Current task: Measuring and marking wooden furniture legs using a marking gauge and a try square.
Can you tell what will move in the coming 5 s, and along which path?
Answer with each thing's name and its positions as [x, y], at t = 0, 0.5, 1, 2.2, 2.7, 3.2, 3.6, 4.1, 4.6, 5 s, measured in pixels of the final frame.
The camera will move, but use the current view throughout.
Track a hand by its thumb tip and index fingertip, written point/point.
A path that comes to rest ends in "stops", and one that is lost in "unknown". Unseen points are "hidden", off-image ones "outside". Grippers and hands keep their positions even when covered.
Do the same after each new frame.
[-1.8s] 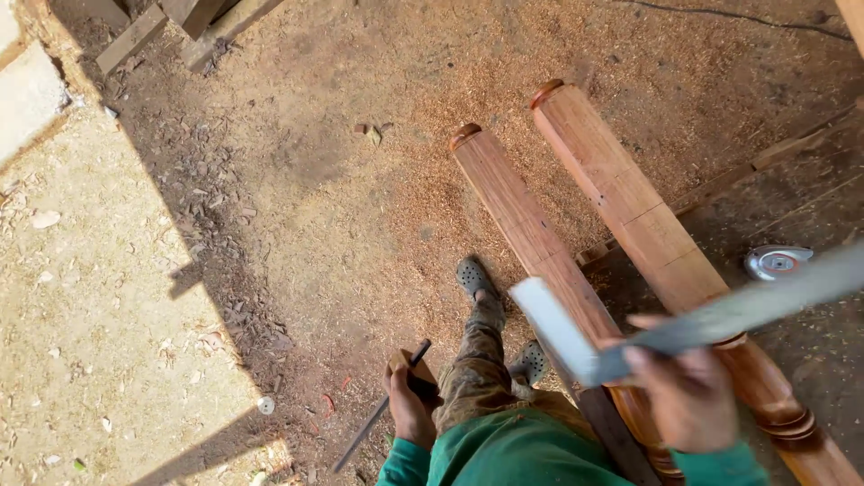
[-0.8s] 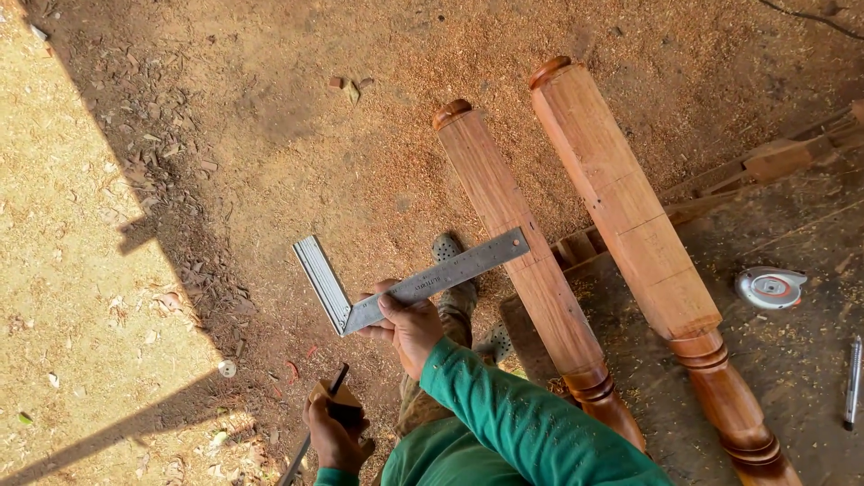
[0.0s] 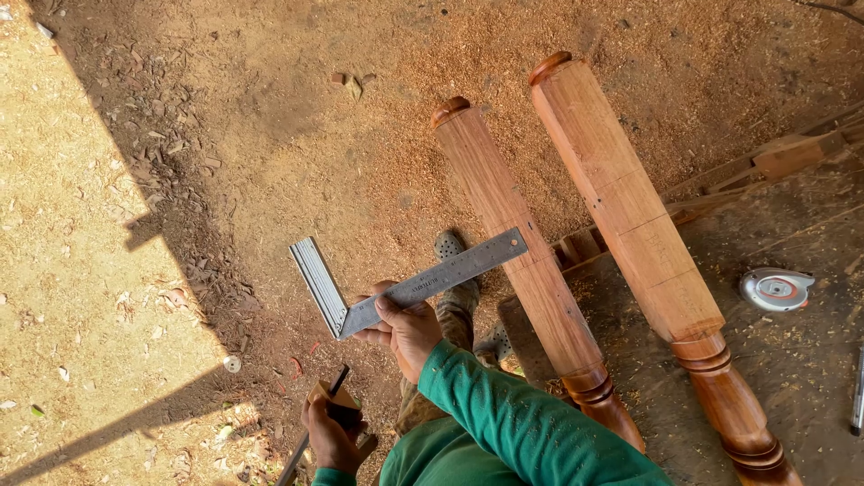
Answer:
metal try square: [396, 298] [401, 294] [402, 289] [435, 297] [714, 341] outside outside stops
wooden marking gauge: [336, 401] [338, 399] [338, 401] [346, 400] [385, 353] [491, 299] [488, 281] [498, 283] [481, 258] [489, 271]
left hand: [319, 400]/[318, 392] [322, 399]/[320, 391] [323, 400]/[321, 392] [330, 393]/[328, 386] [378, 347]/[374, 330] [498, 286]/[467, 265] [490, 269]/[472, 258] [504, 272]/[474, 251] [493, 254]/[461, 232] [497, 258]/[465, 237]
right hand: [380, 303]/[376, 290] [380, 305]/[376, 292] [381, 304]/[377, 291] [392, 319]/[385, 305] unknown

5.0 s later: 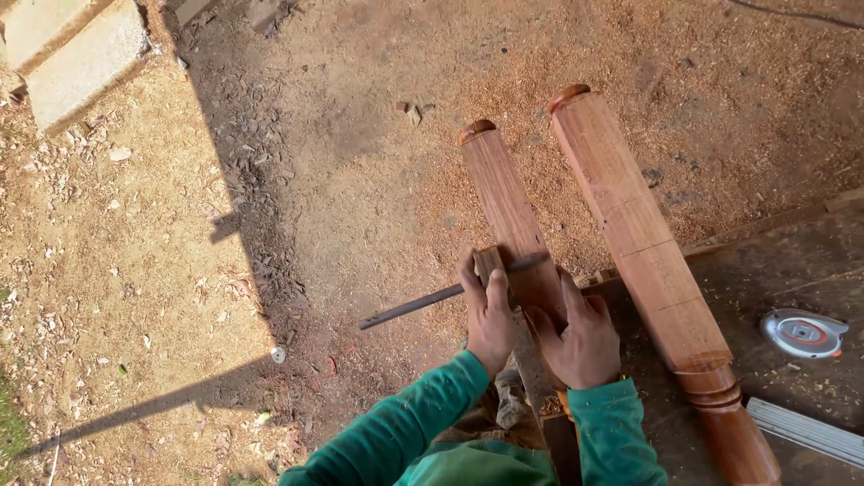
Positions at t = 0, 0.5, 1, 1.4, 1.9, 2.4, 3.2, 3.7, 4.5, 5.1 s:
metal try square: [814, 432] [814, 432] outside outside [765, 469] [381, 292] [396, 281] [398, 282] [412, 288] [590, 366]
wooden marking gauge: [490, 273] [419, 325] [407, 369] [405, 375] [395, 375] [369, 402] [369, 394] [368, 395] [388, 368] [409, 372]
turned wooden furniture leg: [545, 305] [567, 336] stops
left hand: [495, 260]/[474, 242] [413, 326]/[414, 310] [393, 358]/[401, 349] [389, 369]/[393, 356] [380, 371]/[383, 359] [356, 396]/[354, 387] [358, 390]/[356, 381] [358, 391]/[355, 382] [380, 355]/[384, 347] [373, 361]/[439, 360]
right hand: [532, 311]/[563, 273] [721, 364]/[749, 353] outside outside [835, 452]/[821, 426] [411, 295]/[414, 279] [418, 288]/[421, 271] [416, 288]/[419, 273] [438, 294]/[443, 280] [789, 392]/[781, 350]

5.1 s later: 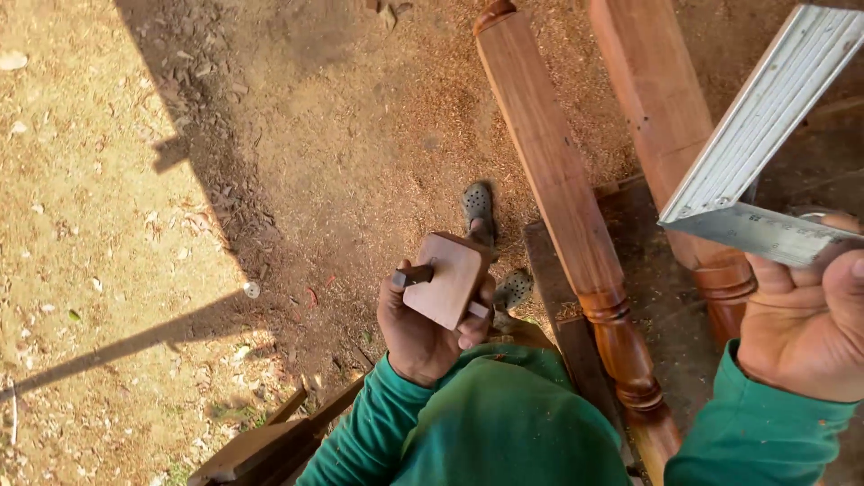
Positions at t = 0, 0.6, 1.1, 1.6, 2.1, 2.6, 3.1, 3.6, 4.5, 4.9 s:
metal try square: [749, 227] [825, 288] [778, 303] [786, 325] [796, 321] [846, 291] [817, 304] stops
wooden marking gauge: [445, 278] [521, 319] [452, 248] [435, 254] [494, 245] [467, 221] [521, 191] [530, 191] [453, 248] [458, 258]
turned wooden furniture leg: [583, 246] [583, 246] [583, 246] [583, 246] [583, 246] [583, 246] [583, 246] [570, 222] [579, 220] [583, 222]
left hand: [406, 269]/[477, 264] [474, 290]/[555, 299] [479, 268]/[441, 216] [464, 281]/[452, 272] [506, 272]/[497, 253] [495, 245]/[455, 192] [530, 191]/[512, 172] [541, 169]/[516, 169] [466, 233]/[438, 228] [471, 244]/[447, 242]
right hand: [850, 266]/[838, 229] outside [849, 326]/outside [845, 338]/outside [848, 337]/outside outside outside/[855, 332] [564, 210]/[597, 169] stops

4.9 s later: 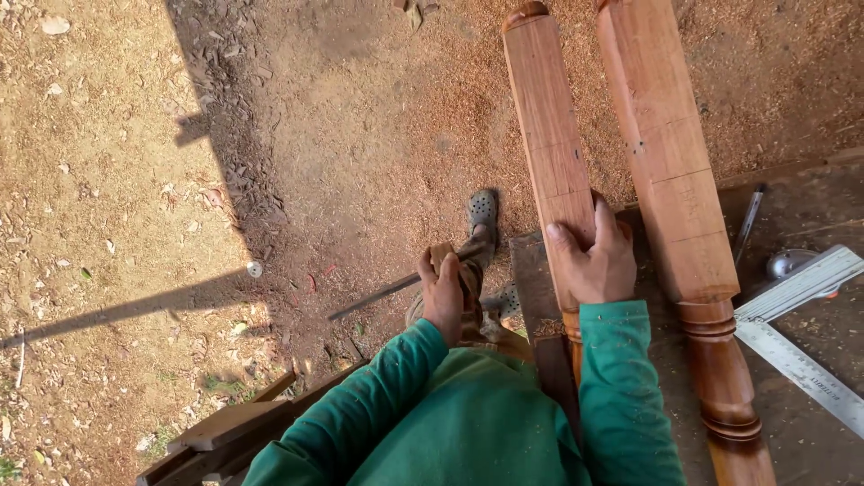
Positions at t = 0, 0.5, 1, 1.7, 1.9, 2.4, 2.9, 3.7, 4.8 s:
metal try square: [786, 359] [786, 359] [786, 359] [786, 359] [786, 359] [786, 359] [786, 359] [782, 353] [437, 195]
wooden marking gauge: [441, 265] [465, 260] [517, 201] [523, 199] [523, 196] [521, 197] [497, 174] [424, 259] [368, 291]
turned wooden furniture leg: [571, 243] [569, 244] [564, 239] [561, 242] [555, 239] [557, 238] [558, 234] [571, 262] [571, 262]
left hand: [455, 252]/[433, 247] [473, 252]/[453, 241] [540, 177]/[513, 187] [546, 187]/[509, 168] [546, 188]/[507, 159] [547, 191]/[506, 160] [503, 172]/[472, 147] [419, 255]/[404, 238] [360, 286]/[347, 281]
right hand: [550, 230]/[592, 197] [550, 233]/[592, 200] [547, 229]/[584, 195] [548, 232]/[585, 198] [545, 233]/[580, 203] [546, 233]/[582, 207] [545, 231]/[588, 203] [780, 352]/[804, 372] [358, 213]/[385, 204]

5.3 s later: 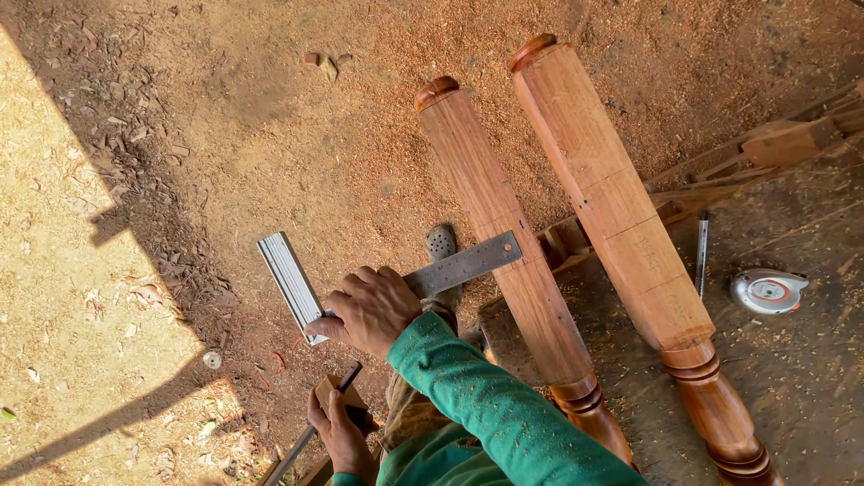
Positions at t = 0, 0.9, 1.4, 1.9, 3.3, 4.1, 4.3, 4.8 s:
metal try square: [394, 292] [395, 292] [395, 292] [393, 293] [393, 293] [508, 329] [720, 275] [818, 340]
wooden marking gauge: [339, 400] [340, 399] [342, 397] [343, 395] [344, 394] [353, 381] [389, 353] [439, 352]
left hand: [330, 395]/[315, 386] [332, 393]/[316, 385] [334, 391]/[317, 384] [335, 390]/[318, 382] [338, 387]/[321, 379] [354, 373]/[332, 361] [395, 354]/[371, 333] [445, 359]/[424, 329]
right hand: [309, 329]/[338, 305] [313, 333]/[343, 308] [311, 334]/[340, 310] [311, 337]/[337, 309] [312, 335]/[337, 308] [414, 339]/[459, 326] [705, 309]/[717, 304] [802, 342]/[826, 361]

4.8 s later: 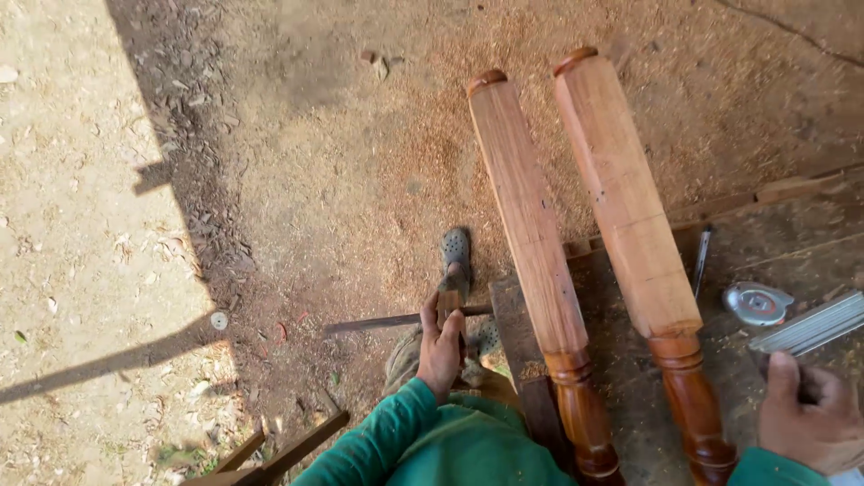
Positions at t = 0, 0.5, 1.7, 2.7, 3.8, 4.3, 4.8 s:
metal try square: [799, 354] [762, 366] stops
wooden marking gauge: [450, 311] [488, 252] [496, 235] [504, 237] [497, 215] [455, 190] [350, 200]
turned wooden furniture leg: [555, 308] [555, 308] [536, 285] [541, 282] [538, 277] [540, 275] [562, 301]
left hand: [455, 316]/[438, 290] [501, 259]/[472, 226] [514, 234]/[478, 201] [523, 242]/[480, 213] [515, 217]/[473, 190] [460, 192]/[426, 163] [341, 202]/[326, 165]
right hand: [785, 357]/[805, 378] [784, 338]/[799, 337] [539, 280]/[555, 223] [529, 275]/[556, 222] [529, 274]/[556, 224] [529, 276]/[561, 228] [599, 268]/[642, 255]

